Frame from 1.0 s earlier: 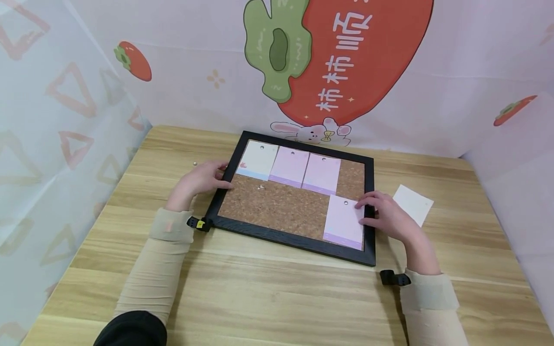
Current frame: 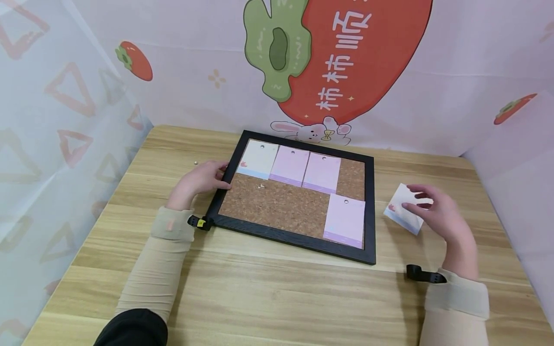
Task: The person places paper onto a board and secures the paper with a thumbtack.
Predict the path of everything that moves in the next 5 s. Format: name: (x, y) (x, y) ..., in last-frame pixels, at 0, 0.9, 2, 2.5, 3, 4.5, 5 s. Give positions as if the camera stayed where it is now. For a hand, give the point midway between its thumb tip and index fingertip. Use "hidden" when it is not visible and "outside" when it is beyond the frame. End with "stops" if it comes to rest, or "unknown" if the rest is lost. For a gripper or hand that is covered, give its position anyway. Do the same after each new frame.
white note paper with blue border: (408, 209) (408, 209) (408, 207) (409, 208) (411, 206) (407, 194) (386, 195)
right hand: (403, 197) (422, 199) (417, 204) (421, 202) (429, 196) (431, 180) (404, 178)

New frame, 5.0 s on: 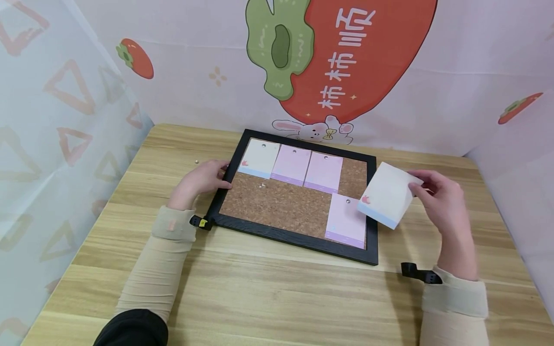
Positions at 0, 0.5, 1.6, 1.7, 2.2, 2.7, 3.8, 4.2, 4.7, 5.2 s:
white note paper with blue border: (389, 195) (366, 198) (325, 204) (322, 205) (316, 208) (313, 205) (308, 209) stops
right hand: (408, 178) (383, 180) (339, 187) (337, 188) (331, 190) (326, 186) (319, 193) (317, 195) stops

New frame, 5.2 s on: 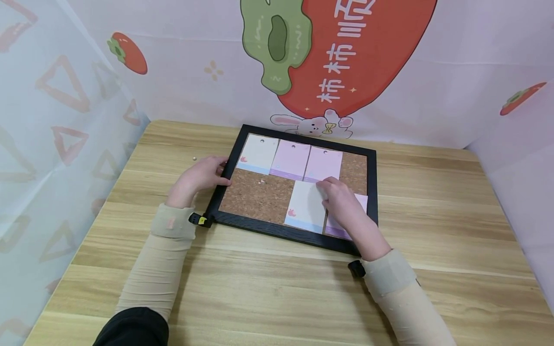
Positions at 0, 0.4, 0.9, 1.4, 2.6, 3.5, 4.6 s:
right hand: (317, 194) (318, 193) (318, 193) (317, 193) (318, 210) (319, 216) (320, 215)

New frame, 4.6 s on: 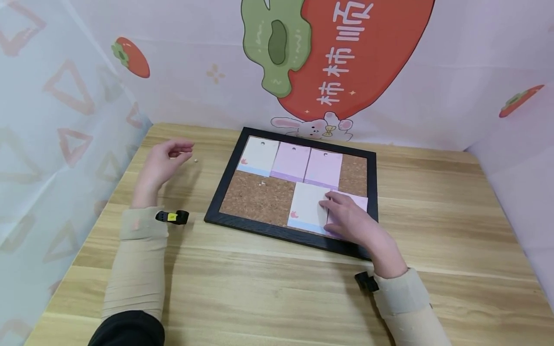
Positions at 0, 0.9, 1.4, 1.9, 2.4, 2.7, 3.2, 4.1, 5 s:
left hand: (186, 149) (192, 160) (191, 160) (191, 161) (189, 160) (190, 159) (192, 158) (194, 162) (198, 160)

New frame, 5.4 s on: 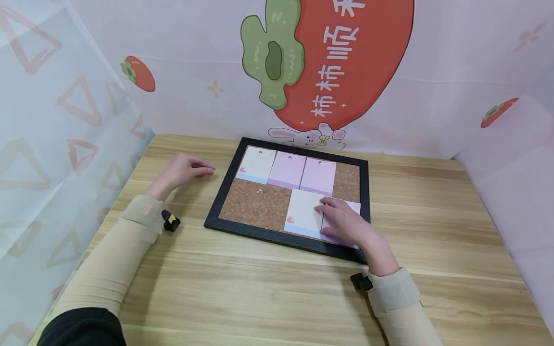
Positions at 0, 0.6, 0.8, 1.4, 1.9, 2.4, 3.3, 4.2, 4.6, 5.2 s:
small metal thumbtack: (215, 171) (234, 172) (242, 174) (263, 182) (276, 186) (291, 189) (308, 195) stops
left hand: (208, 170) (227, 172) (235, 174) (257, 182) (271, 186) (287, 189) (304, 194) stops

